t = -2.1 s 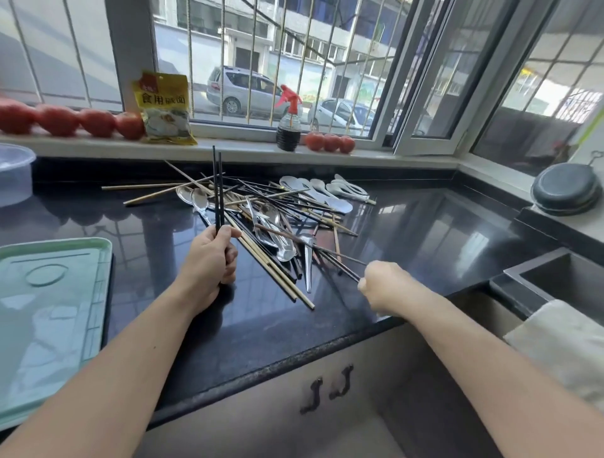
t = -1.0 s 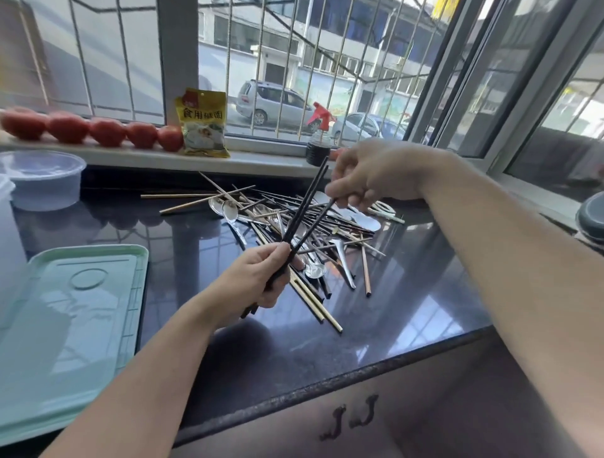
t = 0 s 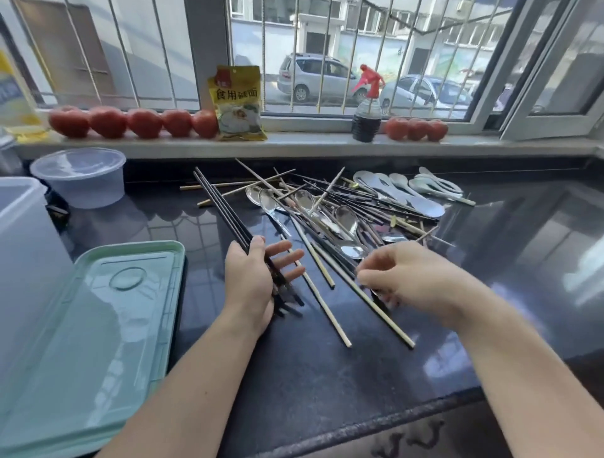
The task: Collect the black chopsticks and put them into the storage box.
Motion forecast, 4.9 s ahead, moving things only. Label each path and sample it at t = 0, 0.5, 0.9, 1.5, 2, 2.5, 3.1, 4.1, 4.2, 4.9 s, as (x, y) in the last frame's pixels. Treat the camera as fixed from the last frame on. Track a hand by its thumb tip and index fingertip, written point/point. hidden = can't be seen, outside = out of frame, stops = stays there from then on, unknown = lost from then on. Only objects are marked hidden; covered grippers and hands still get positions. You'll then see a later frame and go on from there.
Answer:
bundle of black chopsticks: (245, 238) (247, 241) (233, 230) (229, 228) (239, 223) (237, 224) (223, 219) (277, 220) (267, 217) (298, 172)
left hand: (257, 235)/(262, 238) (260, 234)/(267, 233) (248, 234)/(249, 233) (246, 242)/(248, 238) (254, 237)/(259, 233) (251, 236)/(256, 232) (240, 230)/(244, 226) (284, 233)/(293, 239) (278, 235)/(283, 241) (303, 168)/(310, 164)
right hand: (358, 277)/(356, 283) (317, 284)/(319, 302) (319, 257)/(322, 269) (343, 262)/(345, 260) (342, 272)/(348, 264) (334, 239)/(333, 243) (309, 197)/(284, 201) (287, 150)/(291, 180) (282, 158)/(282, 179) (359, 213)/(367, 217)

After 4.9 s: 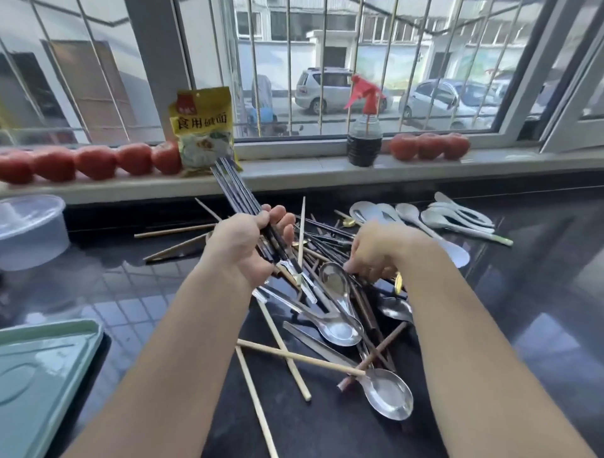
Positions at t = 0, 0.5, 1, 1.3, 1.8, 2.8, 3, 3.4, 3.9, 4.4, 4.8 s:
bundle of black chopsticks: (260, 222) (251, 235) (245, 238) (260, 236) (276, 224) (248, 237) (244, 233) (237, 227) (224, 220) (212, 212) (211, 213)
left hand: (267, 217)/(277, 210) (267, 232)/(275, 226) (253, 226)/(260, 218) (276, 234)/(281, 225) (294, 220)/(316, 216) (262, 225)/(258, 221) (261, 223)/(256, 217) (253, 214)/(247, 209) (237, 204)/(232, 200) (226, 195)/(220, 191) (224, 191)/(217, 191)
right hand: (350, 270)/(361, 274) (383, 211)/(393, 226) (347, 221)/(348, 230) (368, 280)/(387, 268) (292, 215)/(303, 216) (439, 254)/(438, 255) (453, 240)/(449, 238) (322, 240)/(341, 234) (336, 219)/(341, 217) (348, 184)/(344, 184) (396, 130)/(363, 114)

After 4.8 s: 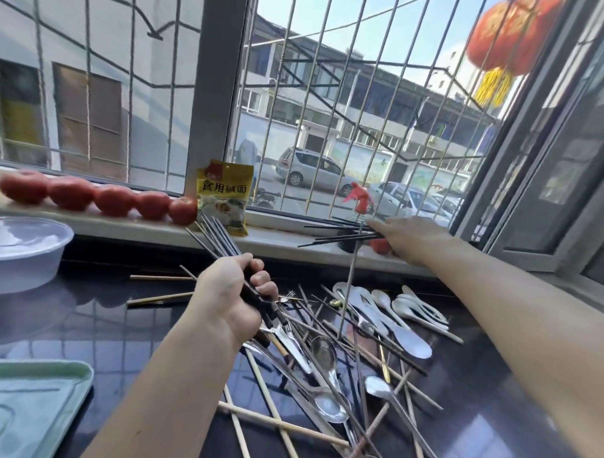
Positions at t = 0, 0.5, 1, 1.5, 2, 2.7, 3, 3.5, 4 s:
bundle of black chopsticks: (242, 276) (250, 271) (262, 261) (210, 269) (248, 229) (251, 243) (258, 245) (241, 278) (249, 267)
left hand: (255, 258)/(253, 258) (265, 245)/(275, 254) (262, 248)/(280, 263) (213, 244)/(211, 247) (284, 233)/(275, 233) (277, 235)/(273, 240) (283, 241)/(273, 257) (268, 264)/(259, 268) (277, 253)/(269, 268)
right hand: (389, 236)/(365, 217) (364, 187)/(364, 199) (271, 274)/(273, 277) (290, 245)/(266, 265) (293, 287)/(259, 280) (252, 309)/(252, 307) (254, 290)/(249, 288) (344, 361)/(355, 355) (395, 230)/(386, 240)

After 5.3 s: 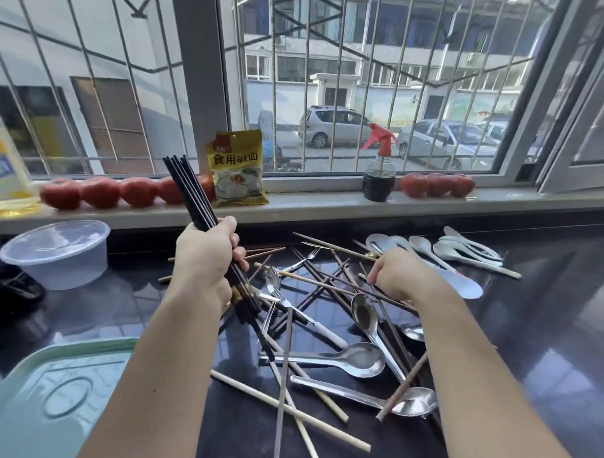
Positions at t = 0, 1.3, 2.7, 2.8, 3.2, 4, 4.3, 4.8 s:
bundle of black chopsticks: (215, 241) (192, 242) hidden hidden hidden outside outside outside
left hand: (231, 218)/(227, 220) (202, 216)/(195, 225) unknown
right hand: (379, 278)/(372, 282) (287, 352)/(302, 358) outside unknown

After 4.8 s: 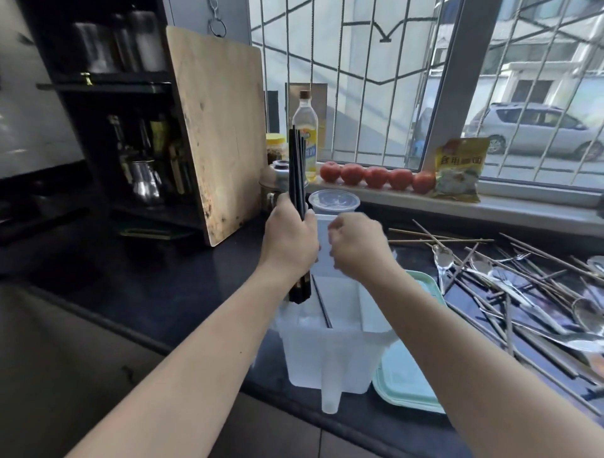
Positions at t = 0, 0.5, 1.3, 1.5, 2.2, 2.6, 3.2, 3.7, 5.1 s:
bundle of black chopsticks: (298, 215) (305, 219) (311, 221) (313, 221) (304, 219) (314, 223) (305, 219) (303, 220) (239, 267)
black chopstick: hidden (352, 223) (332, 303) (332, 303) hidden hidden hidden hidden hidden
left hand: (308, 204)/(308, 207) (319, 207)/(319, 210) (331, 212)/(331, 211) (338, 212)/(337, 208) (319, 207)/(315, 211) (336, 215)/(337, 217) (317, 210)/(317, 219) (314, 208)/(315, 215) (249, 244)/(261, 237)
right hand: (334, 237)/(332, 248) (353, 197)/(346, 210) (328, 207)/(318, 213) (327, 209)/(324, 214) (337, 246)/(334, 246) (330, 206)/(321, 212) (333, 228)/(338, 233) (342, 243)/(338, 244) (301, 204)/(294, 224)

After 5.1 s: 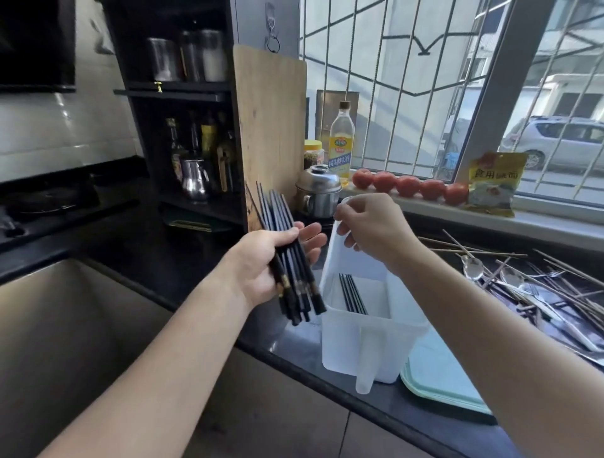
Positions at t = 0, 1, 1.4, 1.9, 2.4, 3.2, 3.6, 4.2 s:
bundle of black chopsticks: (288, 257) (330, 260) (330, 258) (340, 256) (299, 254) (304, 254) (308, 253) (303, 255)
left hand: (298, 237)/(309, 232) (340, 246)/(343, 239) (343, 236)/(345, 232) (360, 232)/(370, 229) (312, 229)/(318, 230) (319, 228)/(324, 228) (323, 224)/(334, 230) (319, 230)/(334, 235)
right hand: (344, 205)/(336, 223) (414, 154)/(409, 169) (374, 247)/(378, 255) (341, 214)/(342, 228) (356, 240)/(366, 243) (361, 221)/(372, 231) (366, 215)/(369, 227) (442, 145)/(424, 154)

